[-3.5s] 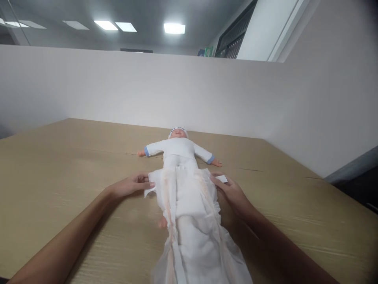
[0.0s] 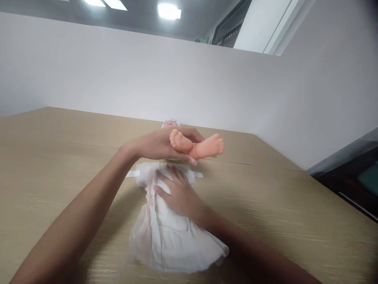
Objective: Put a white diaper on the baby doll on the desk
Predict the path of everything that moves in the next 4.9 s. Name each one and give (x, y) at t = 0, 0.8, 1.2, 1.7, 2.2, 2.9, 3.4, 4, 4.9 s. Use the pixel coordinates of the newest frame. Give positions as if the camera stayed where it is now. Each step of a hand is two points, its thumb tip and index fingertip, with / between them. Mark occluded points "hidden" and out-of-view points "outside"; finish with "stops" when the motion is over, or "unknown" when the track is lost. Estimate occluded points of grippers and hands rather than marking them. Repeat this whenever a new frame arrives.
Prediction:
white diaper with orange print: (174, 217) (169, 194) (168, 195) (170, 194) (170, 194) (170, 194) (170, 194) (170, 182) (171, 188)
baby doll in white outfit: (176, 145) (177, 142) (175, 142) (176, 147) (186, 154) (179, 151) (186, 152) (192, 170) (192, 170)
left hand: (194, 163)/(203, 150) (193, 155)/(204, 143) (197, 158)/(205, 141) (198, 171)/(207, 157) (166, 185)/(176, 180) (145, 190)/(155, 186) (149, 193)/(156, 186) (144, 206)/(146, 194) (146, 207)/(144, 180)
right hand: (156, 188)/(157, 173) (158, 170)/(163, 160) (164, 171)/(162, 168) (195, 178)/(212, 162) (203, 190)/(196, 178) (205, 190)/(188, 191) (189, 223)/(183, 192) (198, 183)/(193, 178) (198, 182)/(189, 179)

